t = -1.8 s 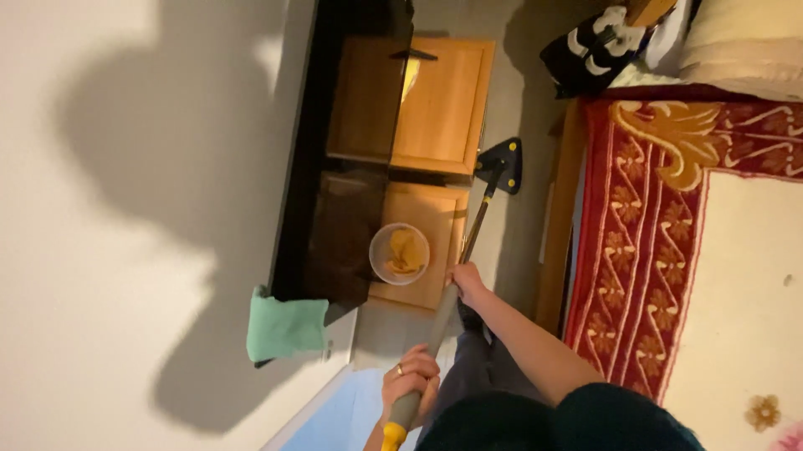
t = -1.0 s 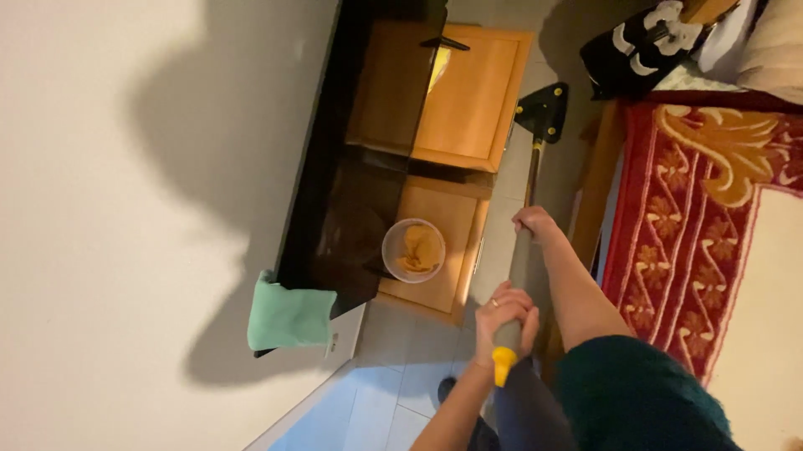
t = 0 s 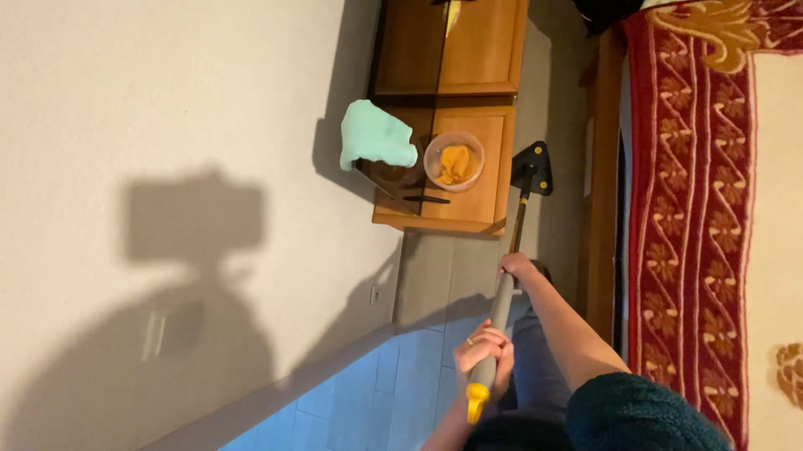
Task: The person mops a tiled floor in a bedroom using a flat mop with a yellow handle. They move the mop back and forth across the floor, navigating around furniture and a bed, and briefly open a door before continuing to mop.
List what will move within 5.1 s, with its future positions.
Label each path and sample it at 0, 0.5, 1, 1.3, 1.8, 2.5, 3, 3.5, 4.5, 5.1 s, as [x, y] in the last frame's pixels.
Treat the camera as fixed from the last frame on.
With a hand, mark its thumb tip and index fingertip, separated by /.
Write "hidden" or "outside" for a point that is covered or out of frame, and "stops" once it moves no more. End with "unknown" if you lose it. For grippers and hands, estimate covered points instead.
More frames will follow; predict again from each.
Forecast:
triangular flat mop with grey and yellow handle: [516, 243] [524, 274] [540, 210] [560, 178] [569, 179] [517, 341] [491, 435] [479, 415] [523, 296] [478, 430]
left hand: [511, 346]/[502, 362] [534, 370]/[520, 387] [552, 272]/[542, 293] [585, 237]/[573, 256] [608, 247]/[598, 266] outside outside outside [527, 401]/[520, 410] outside
right hand: [503, 273]/[507, 266] [498, 295]/[502, 299] [507, 233]/[510, 233] [531, 205]/[547, 195] [548, 225]/[562, 202] [498, 352]/[516, 326] [472, 431]/[491, 400] [461, 410]/[470, 398] [511, 317]/[524, 297] [467, 430]/[487, 402]

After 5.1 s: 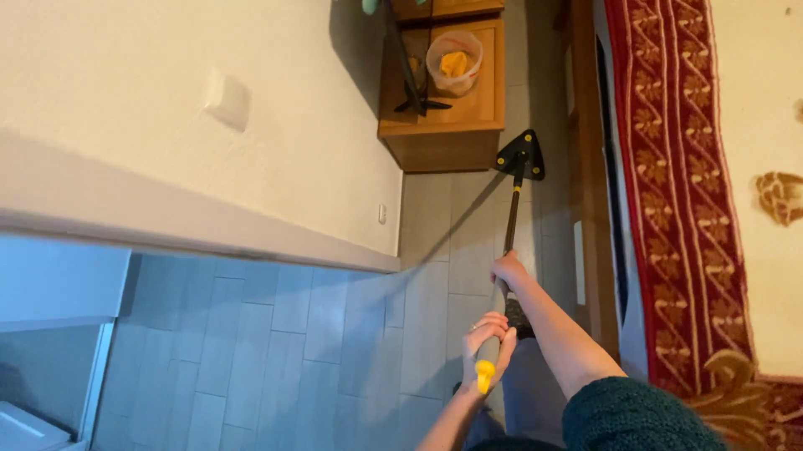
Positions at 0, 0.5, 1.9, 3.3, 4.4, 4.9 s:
triangular flat mop with grey and yellow handle: [509, 243] [438, 334] [433, 311] [423, 300] [403, 304] [400, 316]
left hand: [514, 329]/[505, 344] outside [441, 427]/[433, 440] [443, 409]/[437, 423] [400, 413]/[404, 431] [399, 429]/[396, 446]
right hand: [493, 280]/[508, 259] [430, 361]/[450, 331] [438, 346]/[450, 313] [429, 334]/[433, 313] [407, 331]/[419, 319] [408, 341]/[424, 307]

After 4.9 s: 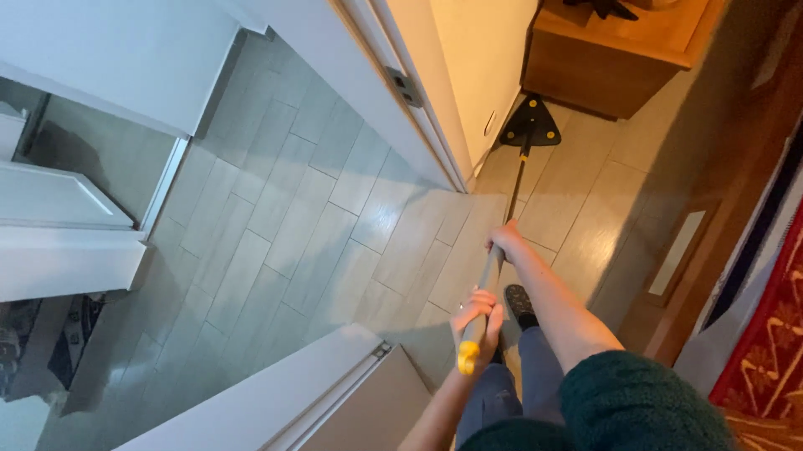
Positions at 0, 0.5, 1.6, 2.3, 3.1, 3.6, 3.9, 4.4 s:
triangular flat mop with grey and yellow handle: [511, 213] [468, 274] [512, 200] [511, 208] [445, 263] [465, 237] [438, 191] [375, 207]
left hand: [504, 306]/[494, 319] [432, 383]/[431, 397] [439, 254]/[435, 270] [422, 228]/[410, 242] [385, 252]/[367, 250] [349, 226]/[328, 225] [319, 192]/[305, 205] [255, 177]/[244, 189]
right hand: [489, 245]/[515, 221] [449, 303]/[472, 277] [480, 214]/[503, 205] [476, 216]/[504, 214] [467, 255]/[474, 264] [446, 237]/[443, 236] [426, 195]/[431, 196] [377, 203]/[383, 204]

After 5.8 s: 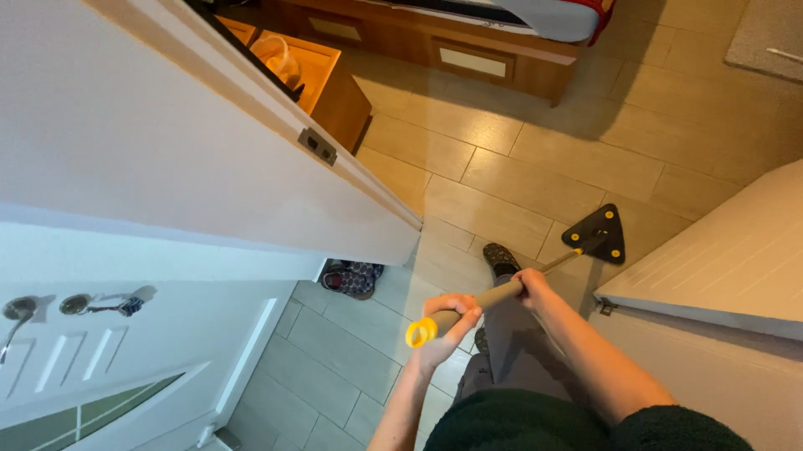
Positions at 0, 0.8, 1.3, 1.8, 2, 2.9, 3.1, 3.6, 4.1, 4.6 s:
triangular flat mop with grey and yellow handle: [514, 287] [425, 271] [440, 300] [484, 323] [492, 344] [414, 376] [387, 373] [386, 423] [439, 447] outside
left hand: [485, 311]/[466, 327] [395, 376]/[406, 395] [390, 421]/[404, 439] [404, 413]/[405, 429] [406, 432]/[400, 443] outside outside outside outside outside
right hand: [513, 281]/[513, 279] [419, 304]/[420, 297] [429, 328]/[436, 318] [459, 332]/[463, 328] [465, 338]/[468, 338] [407, 363]/[407, 361] [385, 374]/[387, 368] [379, 437]/[381, 429] [420, 445]/[423, 431] outside

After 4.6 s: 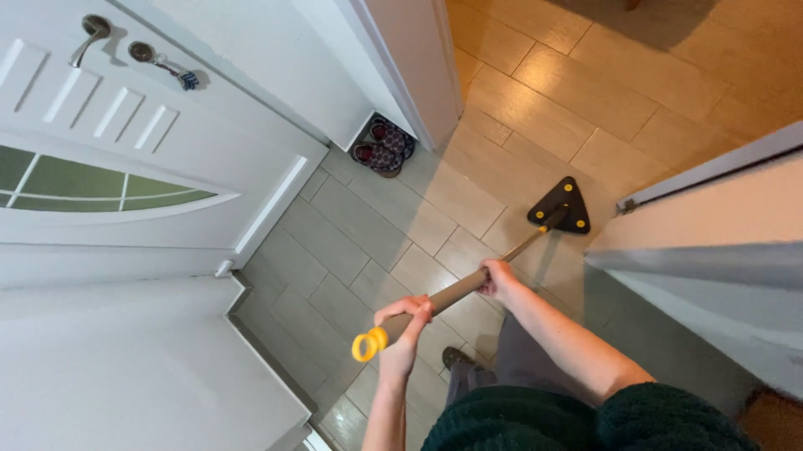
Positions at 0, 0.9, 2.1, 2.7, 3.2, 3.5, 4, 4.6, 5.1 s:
triangular flat mop with grey and yellow handle: [508, 258] [406, 295] [344, 305] [314, 302] [290, 245] [290, 243] [315, 330] [330, 450] [301, 382]
left hand: [429, 305]/[432, 320] [336, 392]/[335, 409] [310, 406]/[310, 424] [322, 387]/[316, 401] [299, 298]/[297, 310] [293, 294]/[294, 306] [321, 417]/[317, 439] outside outside
right hand: [479, 267]/[484, 266] [407, 298]/[401, 294] [358, 318]/[357, 316] [333, 315]/[334, 314] [317, 259]/[316, 262] [321, 258]/[320, 261] [346, 327]/[347, 338] [350, 444]/[355, 444] [330, 382]/[335, 388]

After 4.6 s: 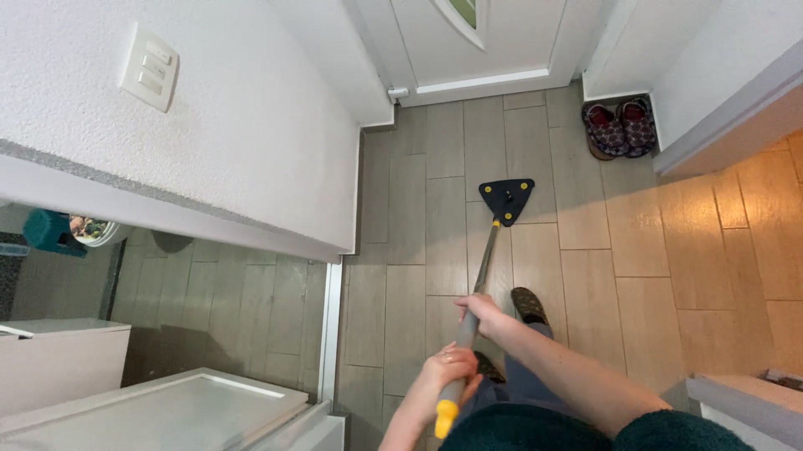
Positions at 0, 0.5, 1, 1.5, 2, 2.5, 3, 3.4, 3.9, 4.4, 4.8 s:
triangular flat mop with grey and yellow handle: [478, 287] [483, 221] [489, 135] [487, 169] [451, 265] [447, 254] [444, 158] [446, 140] [429, 219] [391, 325] [385, 283]
left hand: [484, 378]/[474, 387] [489, 292]/[483, 299] [501, 182]/[495, 188] [507, 226]/[500, 231] [464, 355]/[454, 363] [460, 340]/[452, 345] [456, 208]/[449, 212] [461, 185]/[455, 190] [447, 290]/[438, 298] [402, 433]/[391, 438] [387, 374]/[378, 378]
right hand: [455, 300]/[461, 304] [468, 244]/[470, 252] [480, 163]/[477, 172] [481, 200]/[481, 206] [443, 292]/[442, 291] [444, 282]/[443, 282] [440, 198]/[439, 196] [444, 179]/[443, 178] [434, 254]/[433, 254] [400, 351]/[398, 345] [390, 315]/[391, 307]

